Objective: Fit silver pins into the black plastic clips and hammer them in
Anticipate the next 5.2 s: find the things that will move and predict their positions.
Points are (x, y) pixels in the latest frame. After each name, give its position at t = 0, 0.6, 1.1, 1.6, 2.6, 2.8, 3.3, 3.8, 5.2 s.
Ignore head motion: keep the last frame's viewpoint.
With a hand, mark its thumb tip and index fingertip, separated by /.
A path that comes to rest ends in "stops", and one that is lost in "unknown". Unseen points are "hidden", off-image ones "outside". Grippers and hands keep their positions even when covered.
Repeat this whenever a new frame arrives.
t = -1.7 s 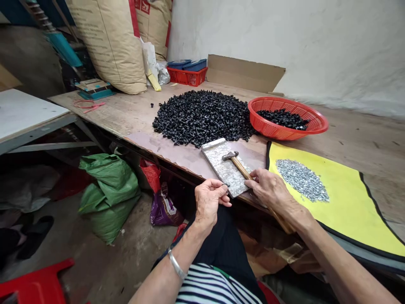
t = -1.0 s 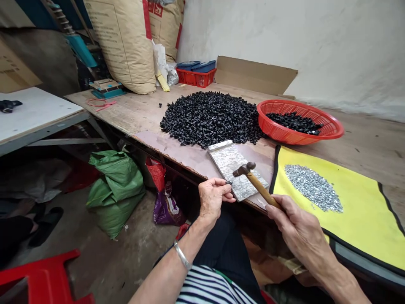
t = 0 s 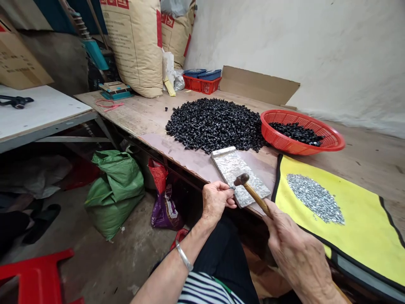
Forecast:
wooden-handled hammer: (264, 207) (301, 209) (257, 210) (270, 202) (265, 197) stops
black plastic clip: (232, 188) (233, 189) (231, 187) (230, 188) (233, 212) (237, 215) (232, 215) hidden hidden
left hand: (236, 190)/(231, 190) (236, 189)/(231, 190) (234, 188)/(230, 190) (233, 187)/(229, 190) (231, 214)/(229, 218) (226, 217)/(236, 225) (233, 219)/(230, 223) (227, 201)/(223, 202) (222, 177)/(219, 177)
right hand: (275, 217)/(271, 197) (283, 218)/(291, 193) (270, 218)/(266, 200) (266, 205)/(266, 195) (237, 219)/(232, 210) (238, 224)/(236, 213) (233, 215)/(232, 219) (318, 135)/(313, 142) unknown

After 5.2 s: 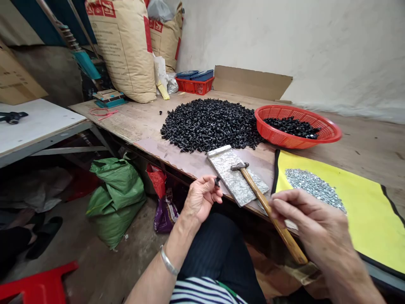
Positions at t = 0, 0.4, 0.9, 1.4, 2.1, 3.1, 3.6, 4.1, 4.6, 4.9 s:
wooden-handled hammer: (261, 198) (261, 198) (261, 198) (261, 198) (258, 196) (268, 206) (259, 213) (290, 208) (256, 212) (255, 214)
black plastic clip: (217, 181) (235, 207) (235, 209) (235, 212) (228, 199) (230, 191) stops
left hand: (217, 179)/(215, 179) (237, 208)/(232, 202) (238, 211)/(234, 209) (238, 214)/(239, 212) (229, 197)/(227, 197) (232, 189)/(229, 191) stops

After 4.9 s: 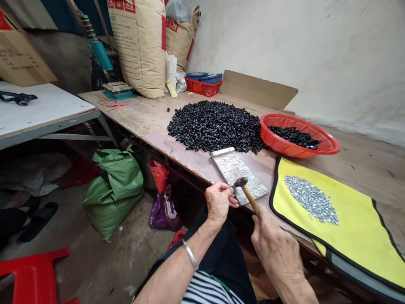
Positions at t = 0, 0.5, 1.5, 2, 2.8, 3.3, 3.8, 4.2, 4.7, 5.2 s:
wooden-handled hammer: (258, 210) (271, 196) (273, 210) (257, 209) (262, 195) stops
black plastic clip: (232, 188) (230, 188) (234, 188) (234, 189) (239, 204) (236, 207) (240, 207) (239, 211) hidden hidden
left hand: (235, 187)/(233, 190) (230, 187)/(228, 190) (235, 187)/(233, 191) (234, 186)/(232, 190) (237, 202)/(233, 204) (235, 206)/(232, 208) (232, 207)/(241, 220) (237, 211)/(234, 220) (231, 202)/(231, 198) (187, 147)/(187, 143)
right hand: (267, 215)/(266, 202) (263, 198)/(262, 194) (269, 215)/(271, 203) (260, 213)/(259, 204) (250, 201)/(244, 201) (242, 215)/(238, 207) (238, 211)/(238, 207) (240, 212)/(238, 213) (305, 133)/(304, 138) (300, 196)/(301, 198)

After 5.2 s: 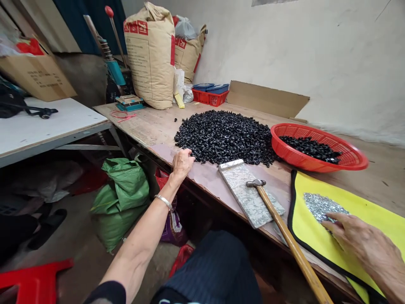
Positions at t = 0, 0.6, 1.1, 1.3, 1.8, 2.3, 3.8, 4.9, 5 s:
black plastic clip: hidden (209, 159) (220, 170) (230, 182) (256, 228) (256, 235) (248, 239) (257, 244) (259, 245)
small silver pin: hidden hidden hidden hidden (260, 225) (257, 231) (247, 234) (258, 240) (259, 241)
left hand: (193, 159)/(194, 155) (211, 162)/(209, 156) (222, 167)/(220, 169) (230, 178)/(227, 181) (255, 229)/(255, 226) (254, 233)/(253, 229) (251, 238)/(246, 236) (261, 245)/(256, 242) (262, 246)/(258, 242)
right hand: (324, 219)/(325, 221) (335, 218)/(333, 223) unknown

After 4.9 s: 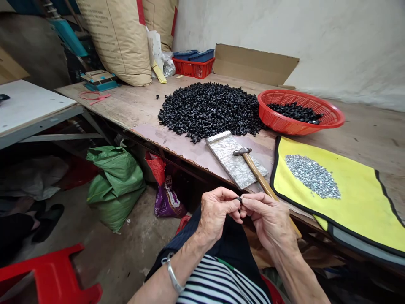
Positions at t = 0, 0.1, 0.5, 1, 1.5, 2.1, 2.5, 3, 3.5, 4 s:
wooden-handled hammer: (262, 181) (262, 181) (262, 181) (264, 182) (269, 182) (273, 185) (267, 193) (265, 189) (271, 183) (278, 186)
black plastic clip: (240, 201) (242, 202) (241, 198) (234, 182) (234, 175) (232, 174) stops
left hand: (244, 201)/(240, 200) (244, 201)/(241, 199) (246, 201)/(242, 199) (236, 183)/(229, 183) (238, 176)/(230, 177) (236, 175)/(230, 176) (236, 176)/(230, 176) (234, 174)/(229, 174) stops
right hand: (244, 199)/(246, 198) (244, 199)/(247, 199) (246, 198)/(248, 197) (264, 178)/(264, 176) (260, 182)/(266, 184) (268, 191)/(274, 199) (267, 197)/(266, 196) (267, 194)/(265, 188) (268, 191)/(270, 179) (273, 194)/(275, 176)

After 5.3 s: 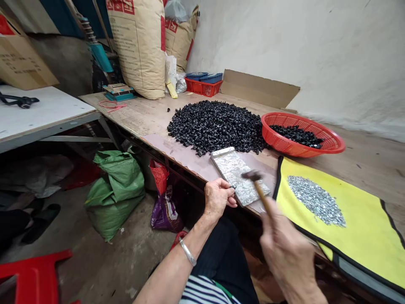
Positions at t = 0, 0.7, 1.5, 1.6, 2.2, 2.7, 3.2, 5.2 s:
wooden-handled hammer: (268, 209) (264, 196) (261, 198) (261, 198) (261, 198) (261, 198) (261, 197) (257, 190)
black plastic clip: (233, 187) (232, 189) (228, 208) (226, 208) (222, 205) (223, 203) (234, 191) (227, 189)
left hand: (237, 187)/(231, 189) (234, 189)/(229, 190) (226, 209)/(224, 208) (223, 207)/(221, 207) (220, 204)/(218, 206) (221, 201)/(219, 203) (237, 190)/(230, 192) (226, 187)/(222, 189)
right hand: (273, 214)/(274, 196) (262, 195)/(260, 191) (232, 217)/(230, 207) (229, 216)/(230, 209) (227, 211)/(224, 207) (231, 208)/(228, 204) (256, 197)/(260, 200) (258, 191)/(257, 195)

